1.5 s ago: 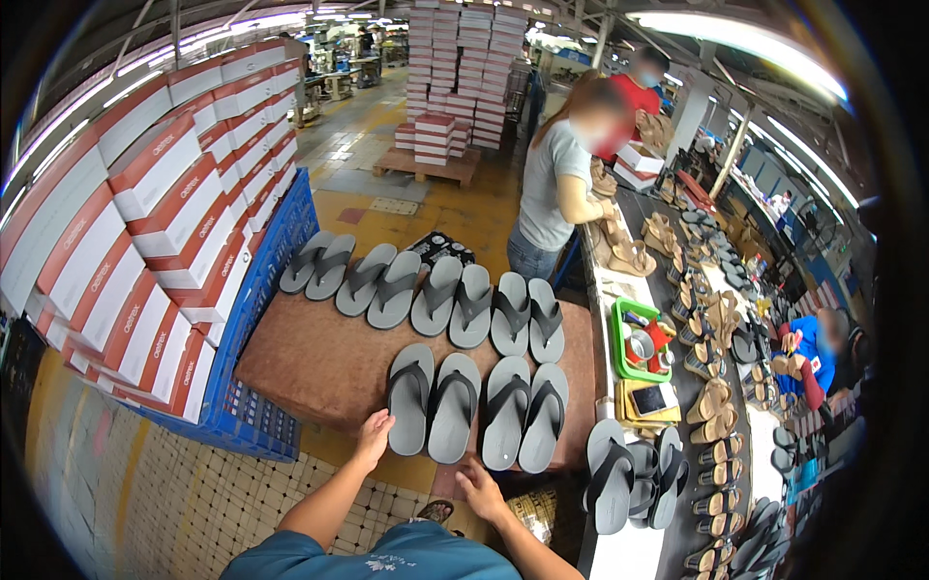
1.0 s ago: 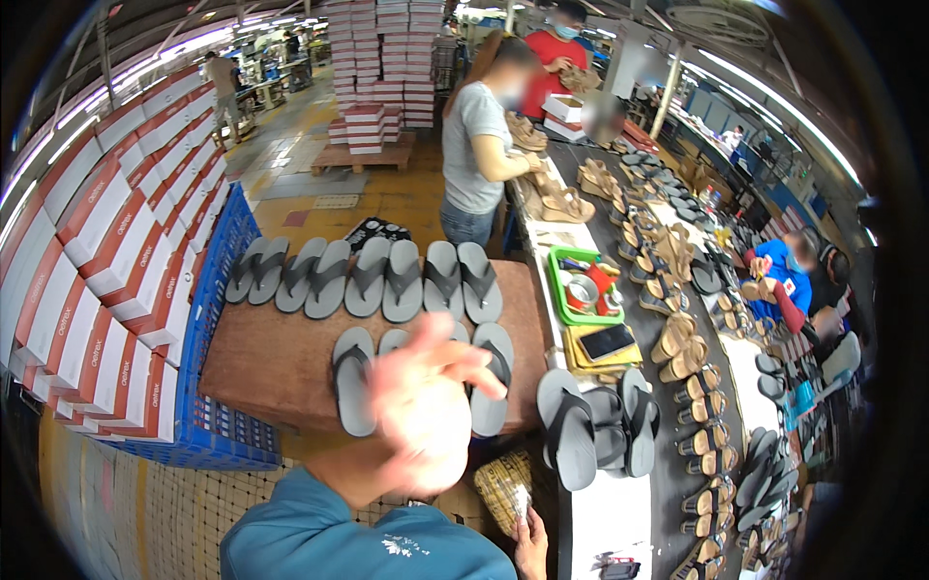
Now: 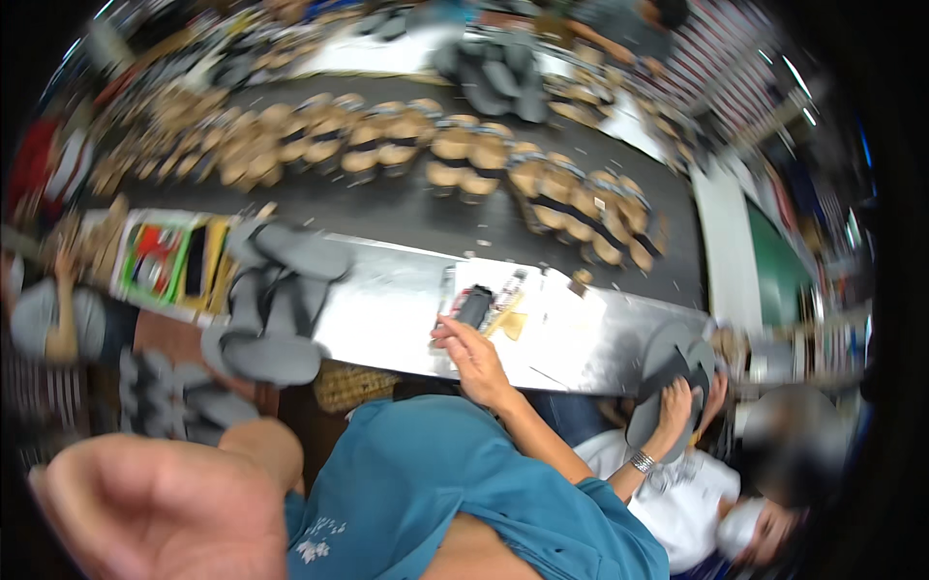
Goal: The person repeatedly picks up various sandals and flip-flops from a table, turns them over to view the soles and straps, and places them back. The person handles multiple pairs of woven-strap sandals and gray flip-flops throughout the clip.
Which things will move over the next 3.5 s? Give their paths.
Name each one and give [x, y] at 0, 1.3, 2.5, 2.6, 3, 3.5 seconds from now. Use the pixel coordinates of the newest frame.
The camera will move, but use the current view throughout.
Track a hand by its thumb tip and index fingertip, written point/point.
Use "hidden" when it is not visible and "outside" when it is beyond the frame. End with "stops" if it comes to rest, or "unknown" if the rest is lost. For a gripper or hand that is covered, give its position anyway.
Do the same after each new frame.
right hand: [448, 343]/[440, 319] [455, 359]/[446, 347] [461, 359]/[452, 345] [465, 357]/[453, 344] unknown

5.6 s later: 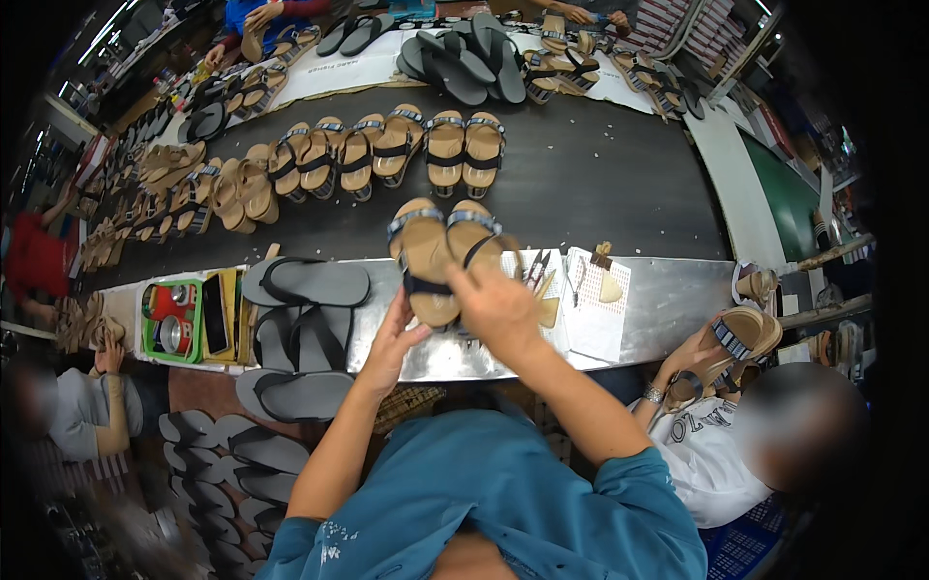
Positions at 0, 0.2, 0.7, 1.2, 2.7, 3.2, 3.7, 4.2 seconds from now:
striped wedge sandal with navy straps: [422, 261] [404, 290] [405, 290] [391, 269] [375, 349] [416, 379] [421, 377] [409, 374]
striped wedge sandal with navy straps: [476, 254] [455, 285] [454, 295] [444, 276] [423, 257] stops
left hand: [430, 331]/[410, 288] [419, 356]/[394, 322] [404, 319]/[400, 302] [404, 311]/[365, 285] [300, 295]/[328, 277] [349, 308]/[382, 302] [385, 318]/[376, 314] [371, 308]/[368, 315]
right hand: [476, 287]/[462, 263] [440, 355]/[424, 327] [465, 323]/[473, 310] [470, 257]/[465, 292] [461, 283]/[465, 254] [445, 302]/[441, 298] [457, 292]/[441, 283] [431, 355]/[445, 284]

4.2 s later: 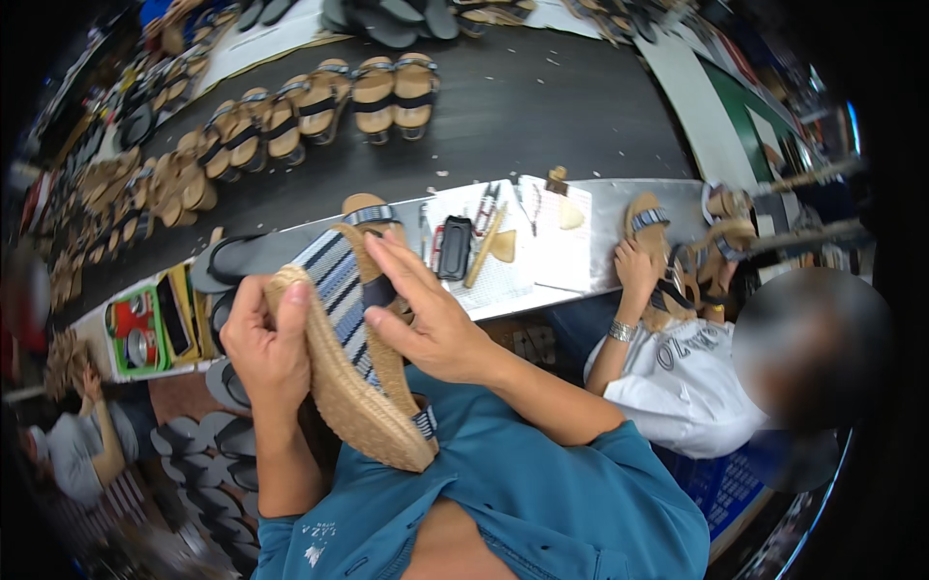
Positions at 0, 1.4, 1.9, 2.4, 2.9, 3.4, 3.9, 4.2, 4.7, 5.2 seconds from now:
striped wedge sandal with navy straps: [353, 345] [351, 335] [347, 335] [332, 342] [273, 298] [340, 256] [344, 256] [342, 255] [329, 276] [326, 289]
left hand: [293, 282]/[295, 290] [267, 285]/[286, 286] [279, 281]/[289, 278] [279, 308]/[277, 284] [227, 307]/[210, 268] [348, 339]/[269, 273] [365, 326]/[320, 262] [358, 321]/[291, 254] [323, 300]/[257, 263] [289, 305]/[265, 274]
right hand: [370, 320]/[372, 239] [461, 309]/[465, 300] [464, 303]/[469, 300] [372, 316]/[373, 297] [431, 246]/[416, 218] [437, 259]/[391, 209] [414, 261]/[385, 235] [414, 265]/[380, 247] [410, 286]/[384, 305] [455, 262]/[427, 232]

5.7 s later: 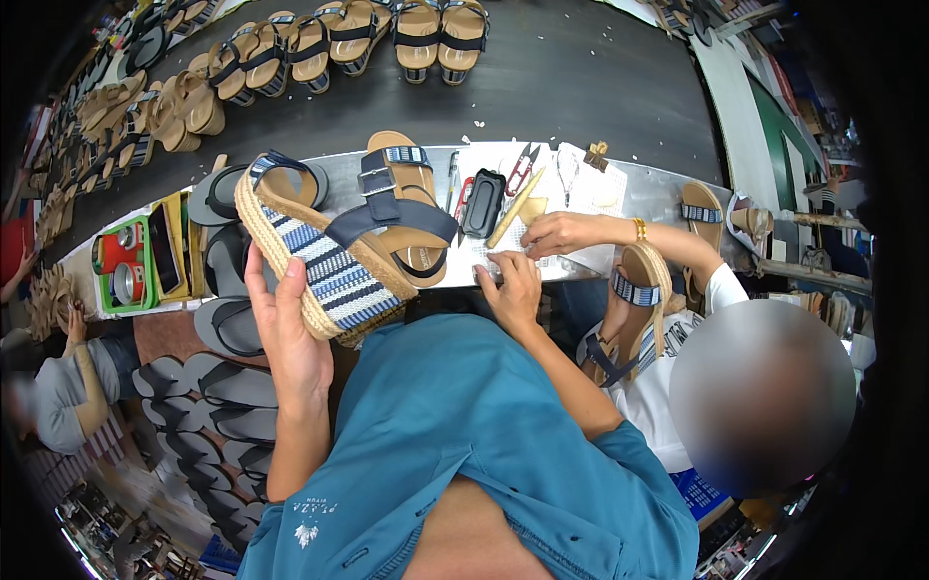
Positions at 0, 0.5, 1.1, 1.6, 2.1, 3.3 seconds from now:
striped wedge sandal with navy straps: [328, 254] [331, 245] [314, 238] [328, 234] [375, 244] [272, 264]
left hand: [285, 261]/[269, 233] [297, 258]/[265, 232] [311, 271]/[242, 244] [335, 283]/[268, 235] [388, 326]/[324, 233] [261, 219]/[350, 216]
right hand: [484, 269]/[492, 259] [484, 269]/[488, 265] [427, 284]/[432, 269] [504, 233]/[499, 217] [415, 264]/[404, 230] [388, 219]/[354, 148]

